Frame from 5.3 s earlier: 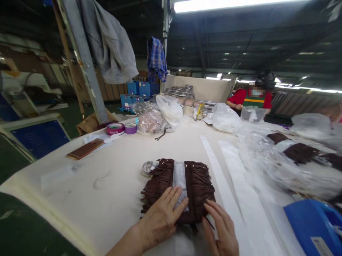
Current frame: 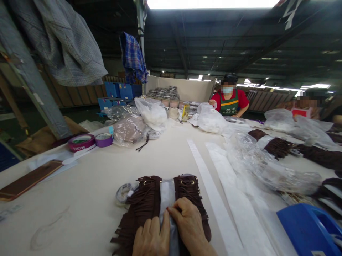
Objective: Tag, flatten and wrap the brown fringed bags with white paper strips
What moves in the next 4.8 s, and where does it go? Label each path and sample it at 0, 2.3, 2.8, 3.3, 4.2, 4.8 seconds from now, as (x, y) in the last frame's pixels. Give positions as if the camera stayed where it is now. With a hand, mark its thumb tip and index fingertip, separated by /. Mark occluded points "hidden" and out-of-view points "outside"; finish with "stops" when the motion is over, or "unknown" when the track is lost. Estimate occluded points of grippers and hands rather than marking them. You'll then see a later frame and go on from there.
white paper strip: (168, 206) hidden hidden (167, 202) (164, 195) (167, 197)
right hand: (171, 208)/(172, 214) outside outside (216, 231)/(213, 245) (168, 191)/(169, 194) (171, 190)/(170, 182)

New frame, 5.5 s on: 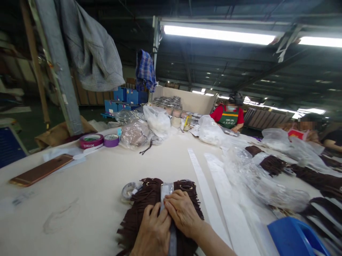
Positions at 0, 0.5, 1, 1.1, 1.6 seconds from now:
brown fringed bag: (163, 215) (164, 214) (171, 255) (170, 250) (167, 241)
white paper strip: (168, 206) (167, 219) outside (175, 254) hidden
left hand: (169, 225)/(174, 212) (144, 216)/(143, 202) (119, 238)/(120, 225) (128, 226)/(125, 211) (122, 242)/(134, 215)
right hand: (168, 202)/(164, 208) (184, 223)/(185, 208) outside (187, 249)/(182, 228) (160, 233)/(155, 218)

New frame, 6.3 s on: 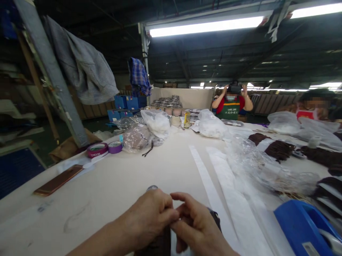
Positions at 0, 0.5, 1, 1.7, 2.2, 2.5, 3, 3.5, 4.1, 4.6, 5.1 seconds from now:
hang tag with white string: (183, 245) (183, 215) (183, 200) hidden hidden hidden hidden hidden hidden hidden hidden
left hand: (174, 216)/(167, 225) (146, 206)/(154, 206) (147, 204)/(154, 204) (143, 206)/(152, 202) (152, 190)/(156, 204) (153, 196)/(153, 206) (149, 194)/(148, 211) (146, 209)/(155, 205) (147, 201)/(153, 206) (147, 202)/(154, 206) (142, 211)/(146, 204)
right hand: (170, 219)/(167, 203) (163, 197)/(160, 202) (157, 203)/(154, 209) (155, 201)/(153, 206) (156, 199)/(155, 200) (156, 204)/(154, 205) (153, 205)/(152, 208) (156, 200)/(156, 206) (155, 204)/(153, 210) (152, 205)/(150, 211) (151, 208)/(152, 215)

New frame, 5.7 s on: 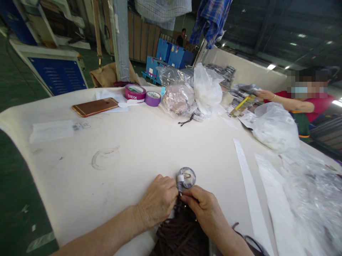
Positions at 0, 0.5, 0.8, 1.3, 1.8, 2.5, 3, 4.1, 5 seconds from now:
hang tag with white string: hidden hidden hidden hidden hidden (213, 208) (212, 206) (200, 197) (195, 228)
left hand: (176, 195)/(174, 201) (171, 199)/(172, 202) (176, 195)/(174, 201) (171, 192)/(172, 199) (163, 187)/(160, 196) (162, 190)/(156, 196) (163, 193)/(167, 185) (172, 191)/(172, 194) (172, 193)/(168, 194)
right hand: (183, 196)/(181, 202) (189, 197)/(184, 200) (188, 196)/(183, 202) (188, 201)/(179, 199) (189, 200)/(176, 190) (180, 197)/(172, 198) (180, 196)/(175, 196) (205, 199)/(197, 187) (190, 218)/(187, 219)

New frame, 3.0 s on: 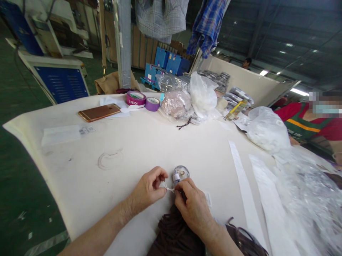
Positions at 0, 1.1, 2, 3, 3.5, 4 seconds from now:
hang tag with white string: (207, 199) (197, 193) (192, 216) (164, 194) (153, 185) hidden
left hand: (164, 189)/(167, 182) (171, 187)/(172, 190) (172, 187)/(168, 189) unknown
right hand: (179, 192)/(175, 193) (202, 196)/(194, 185) (188, 207)/(185, 210) unknown

